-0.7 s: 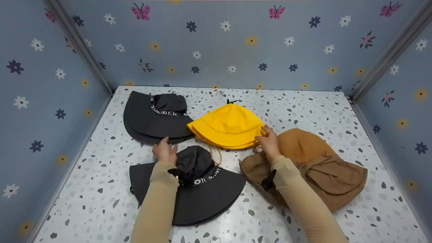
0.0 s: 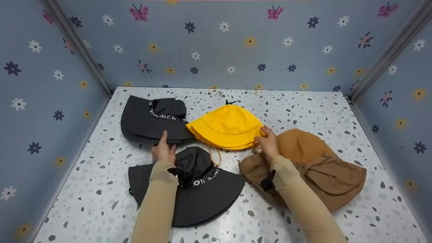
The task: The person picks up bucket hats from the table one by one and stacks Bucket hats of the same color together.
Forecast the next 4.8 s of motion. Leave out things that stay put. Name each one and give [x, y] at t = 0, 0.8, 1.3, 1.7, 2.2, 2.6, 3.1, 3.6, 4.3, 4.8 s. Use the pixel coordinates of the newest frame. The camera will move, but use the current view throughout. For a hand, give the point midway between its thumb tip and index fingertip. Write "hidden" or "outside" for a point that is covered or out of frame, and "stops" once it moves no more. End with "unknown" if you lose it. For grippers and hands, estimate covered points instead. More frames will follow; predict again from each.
black bucket hat with lettered band: [155, 122] [152, 123] [166, 121] [180, 120] [197, 121] [202, 119] [204, 121] [208, 122] stops
left hand: [154, 135] [143, 136] [155, 132] [173, 127] [193, 128] [197, 127] [192, 127] [184, 126] [188, 127] [192, 129]
right hand: [253, 129] [252, 126] [239, 121] [229, 123] [224, 120] [226, 120] [229, 122] [238, 124] [244, 120] [245, 122]

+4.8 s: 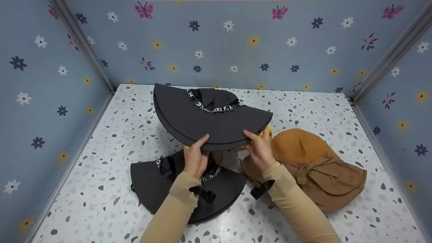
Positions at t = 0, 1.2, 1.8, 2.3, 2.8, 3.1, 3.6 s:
black bucket hat with lettered band: [211, 119] [208, 136] [203, 152] [198, 166] [193, 176] [192, 179] [191, 180]
left hand: [194, 127] [154, 129] [145, 139] [140, 147] [135, 156] [133, 160] [131, 160]
right hand: [247, 121] [249, 132] [242, 147] [237, 160] [232, 172] [231, 173] [233, 175]

